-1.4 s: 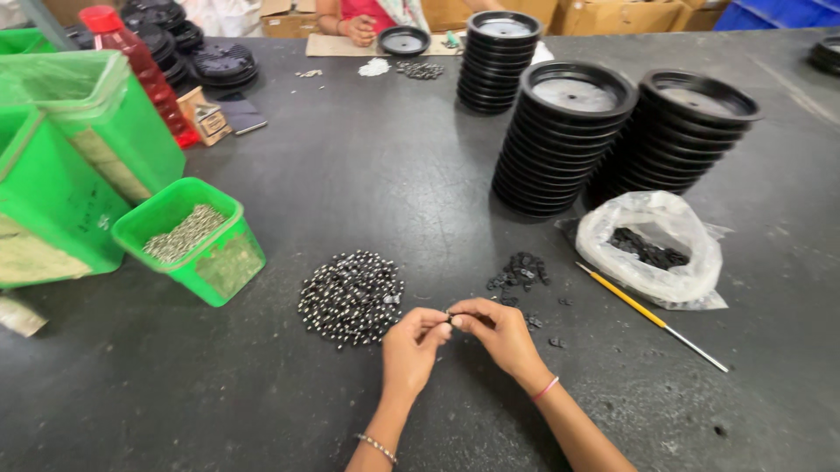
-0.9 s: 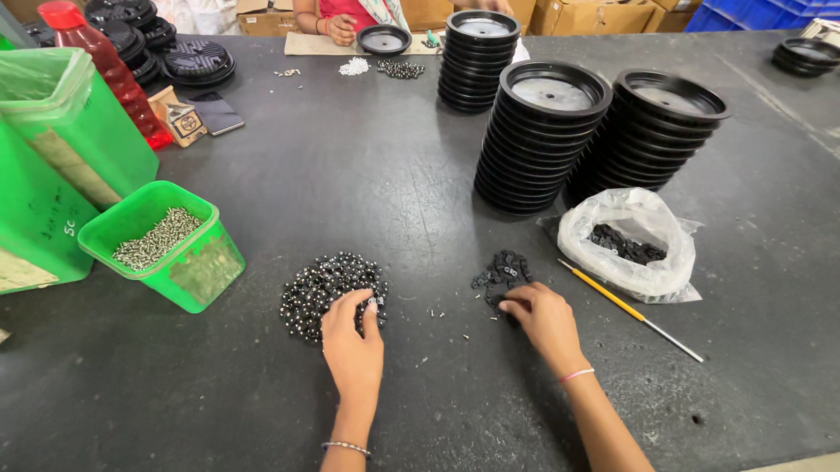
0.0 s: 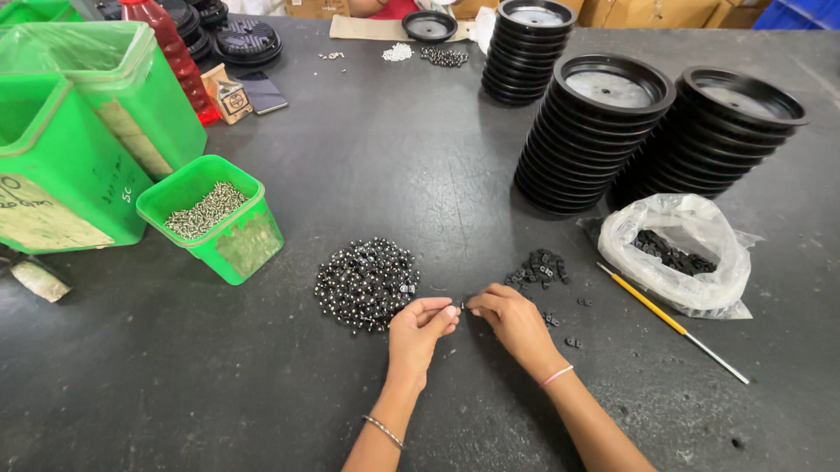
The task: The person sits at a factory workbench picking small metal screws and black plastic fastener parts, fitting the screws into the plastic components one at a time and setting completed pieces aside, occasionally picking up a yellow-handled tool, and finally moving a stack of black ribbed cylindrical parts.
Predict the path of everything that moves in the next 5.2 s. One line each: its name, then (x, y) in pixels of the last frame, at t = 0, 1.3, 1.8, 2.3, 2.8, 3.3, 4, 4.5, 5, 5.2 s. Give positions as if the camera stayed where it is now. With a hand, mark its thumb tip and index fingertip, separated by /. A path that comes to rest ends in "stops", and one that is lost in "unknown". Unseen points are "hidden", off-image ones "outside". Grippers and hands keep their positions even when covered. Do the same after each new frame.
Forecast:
small black plastic fastener: (462, 307) (469, 309) (462, 302) (463, 309) (473, 317) (474, 322) (377, 279) hidden hidden hidden
left hand: (451, 311)/(449, 303) (463, 317)/(464, 310) (462, 309)/(462, 303) (464, 314)/(468, 306) (476, 325)/(469, 320) (474, 329)/(470, 326) (381, 287)/(377, 272) (459, 307)/(461, 299) (454, 301)/(463, 292) (443, 296)/(459, 294)
right hand: (479, 312)/(473, 305) (478, 311)/(473, 303) (507, 333)/(500, 322) (501, 332)/(496, 324) (484, 318)/(481, 312) (484, 325)/(478, 314) (561, 308)/(558, 298) (518, 316)/(522, 310) (504, 297)/(506, 289) (480, 310)/(479, 298)

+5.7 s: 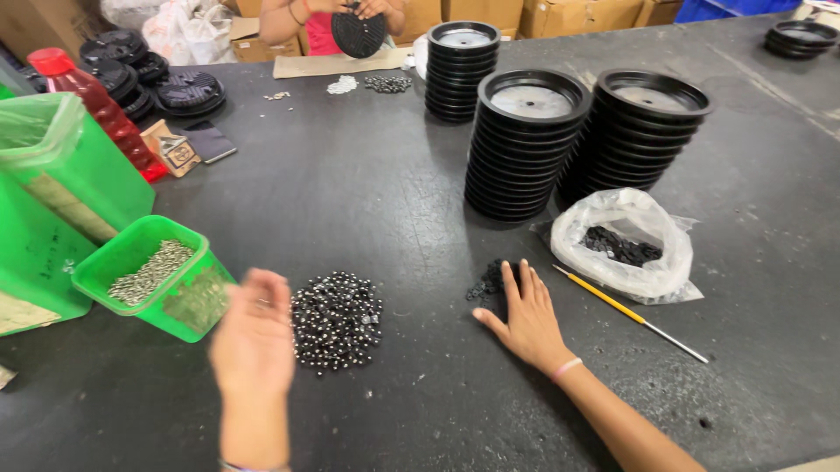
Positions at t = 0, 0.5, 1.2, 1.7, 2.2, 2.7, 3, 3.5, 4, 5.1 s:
pile of small black plastic pieces: (496, 279) (475, 287) (521, 277) (525, 307) (525, 302) (507, 307) (539, 324) (533, 330) (528, 323) hidden
few small metal screws: (264, 304) (137, 238) hidden hidden hidden hidden hidden hidden hidden hidden
left hand: (229, 285)/(246, 280) (131, 202)/(150, 215) (185, 407)/(178, 396) (162, 446)/(157, 445) (161, 444)/(158, 449) (167, 452)/(160, 452) (213, 437)/(203, 427) (508, 341)/(508, 305) (515, 326)/(519, 312) (484, 224)/(474, 217)
right hand: (477, 313)/(509, 262) (462, 296)/(463, 285) (511, 259)/(534, 280) (600, 206)/(608, 208) (530, 262)/(533, 261) (487, 316)/(489, 286) (533, 326)/(528, 311) (547, 355)/(540, 309) (528, 331)/(529, 315) (525, 229)/(560, 197)

